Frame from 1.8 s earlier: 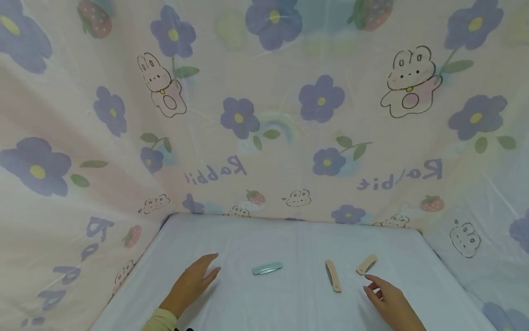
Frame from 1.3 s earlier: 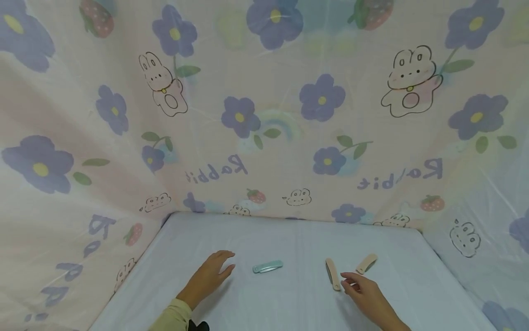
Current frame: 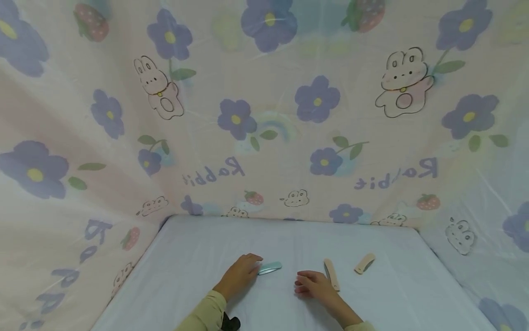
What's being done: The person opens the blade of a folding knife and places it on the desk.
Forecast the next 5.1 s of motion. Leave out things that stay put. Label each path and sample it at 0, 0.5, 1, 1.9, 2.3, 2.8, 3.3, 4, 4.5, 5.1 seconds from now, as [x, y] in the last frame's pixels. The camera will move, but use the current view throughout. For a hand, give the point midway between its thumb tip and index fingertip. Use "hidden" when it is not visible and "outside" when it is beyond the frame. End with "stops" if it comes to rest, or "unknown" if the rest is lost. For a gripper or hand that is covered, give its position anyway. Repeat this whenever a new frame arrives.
mint green folding knife: [268, 268] [272, 266] [277, 268] [284, 275] [289, 273] [290, 274] [285, 281] [285, 288] [288, 297] [286, 295]
left hand: [263, 266] [270, 267] [279, 271] [290, 269] [294, 264] [293, 263] [292, 270] [290, 277] [291, 283] [287, 279]
right hand: [301, 277] [287, 280] [286, 276] [292, 270] [295, 268] [295, 273] [292, 282] [293, 286] [294, 293] [299, 288]

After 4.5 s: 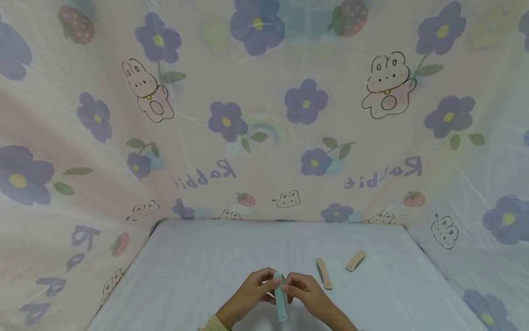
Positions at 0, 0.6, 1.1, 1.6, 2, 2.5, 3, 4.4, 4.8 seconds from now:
mint green folding knife: [280, 296] [279, 294] [277, 288] [275, 282] [272, 280] [272, 279] [270, 277] [267, 271] [264, 262]
left hand: [284, 283] [279, 278] [274, 272] [269, 267] [267, 266] [264, 267] [258, 268] [251, 267] [249, 260]
right hand: [287, 292] [291, 287] [294, 281] [299, 277] [301, 280] [302, 282] [302, 283] [295, 276] [294, 265]

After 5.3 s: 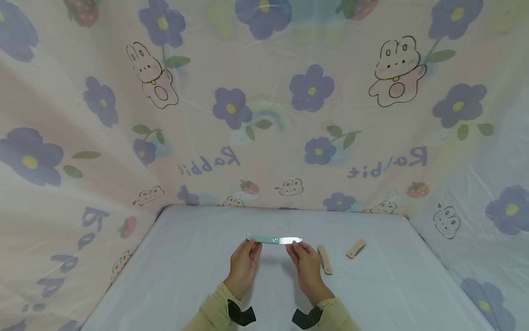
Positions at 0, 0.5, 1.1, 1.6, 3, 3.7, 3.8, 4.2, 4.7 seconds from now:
left hand: [254, 240] [252, 236] [255, 235] [256, 234] [257, 232] [308, 239] [315, 242] [326, 256] [325, 260]
right hand: [297, 244] [291, 238] [289, 236] [290, 237] [294, 233] [338, 231] [343, 233] [343, 247] [338, 256]

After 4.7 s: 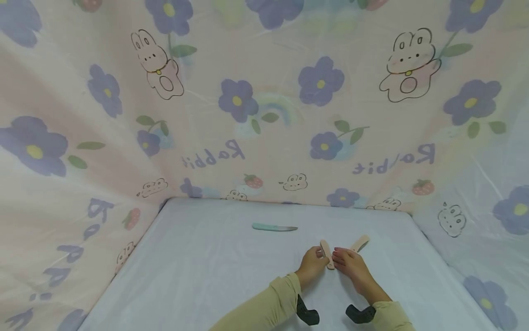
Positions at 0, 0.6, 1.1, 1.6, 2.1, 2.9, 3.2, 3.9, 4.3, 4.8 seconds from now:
peach folding knife: [327, 254] [324, 249] [325, 246] [320, 244] [308, 248] [290, 255] [289, 259] [290, 261] [290, 265] [286, 265]
left hand: [329, 256] [328, 256] [326, 249] [321, 246] [310, 251] [293, 254] [293, 257] [293, 259] stops
right hand: [342, 253] [333, 255] [331, 250] [325, 249] [315, 252] [296, 258] stops

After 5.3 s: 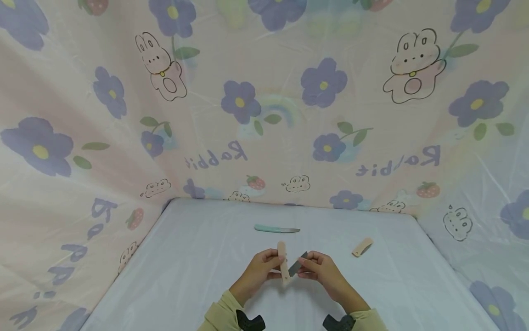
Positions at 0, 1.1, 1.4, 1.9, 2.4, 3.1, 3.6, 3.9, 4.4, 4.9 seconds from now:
peach folding knife: [284, 265] [278, 254] [276, 252] [275, 251] [274, 251] [273, 251] [272, 245] stops
left hand: [287, 258] [275, 249] [273, 249] [270, 248] [267, 250] [267, 251] [267, 246] stops
right hand: [303, 263] [307, 257] [307, 256] [307, 257] [305, 258] [303, 258] [303, 251] [301, 247] stops

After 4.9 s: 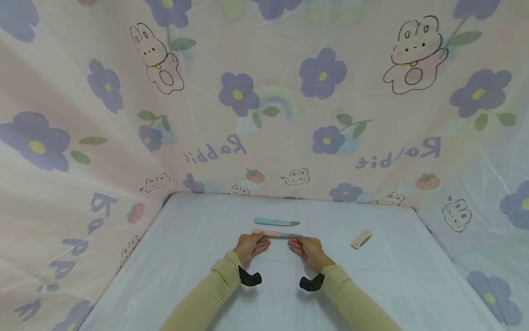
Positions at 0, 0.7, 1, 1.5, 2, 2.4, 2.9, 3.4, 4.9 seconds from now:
left hand: [267, 236] [266, 236] [267, 237] [267, 237] [274, 238] [303, 239] [342, 240] [363, 239] [357, 242]
right hand: [299, 238] [298, 239] [298, 239] [298, 239] [297, 240] [314, 239] [366, 242] [387, 248] [368, 241]

